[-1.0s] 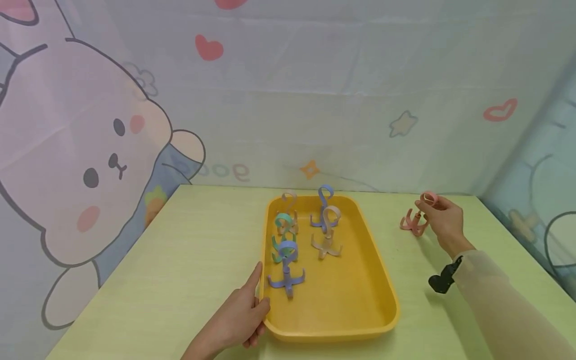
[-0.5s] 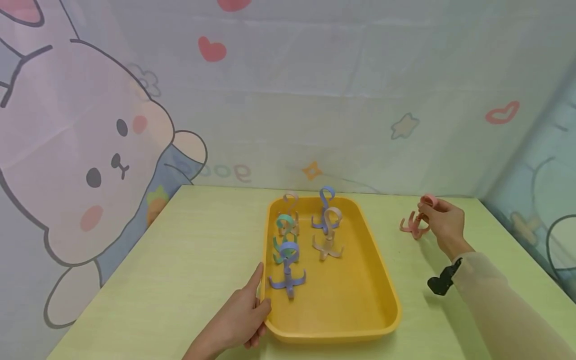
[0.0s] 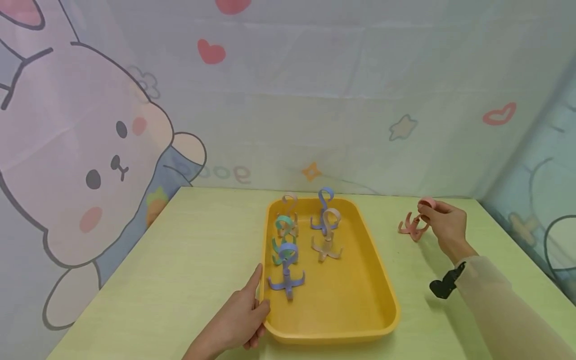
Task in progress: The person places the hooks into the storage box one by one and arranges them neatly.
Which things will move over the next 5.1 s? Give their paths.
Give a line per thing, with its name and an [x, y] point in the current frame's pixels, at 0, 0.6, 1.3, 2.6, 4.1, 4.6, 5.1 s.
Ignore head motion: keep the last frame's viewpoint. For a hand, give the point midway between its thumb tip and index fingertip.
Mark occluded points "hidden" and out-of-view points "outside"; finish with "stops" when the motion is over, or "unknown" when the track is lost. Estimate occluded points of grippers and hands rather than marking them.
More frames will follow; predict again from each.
pink plastic multi-prong hook: [416, 222] [406, 221] [394, 223] [384, 221] [355, 254] [350, 262] [346, 265]
right hand: [410, 202] [403, 200] [390, 199] [380, 195] [348, 226] [342, 236] [339, 239]

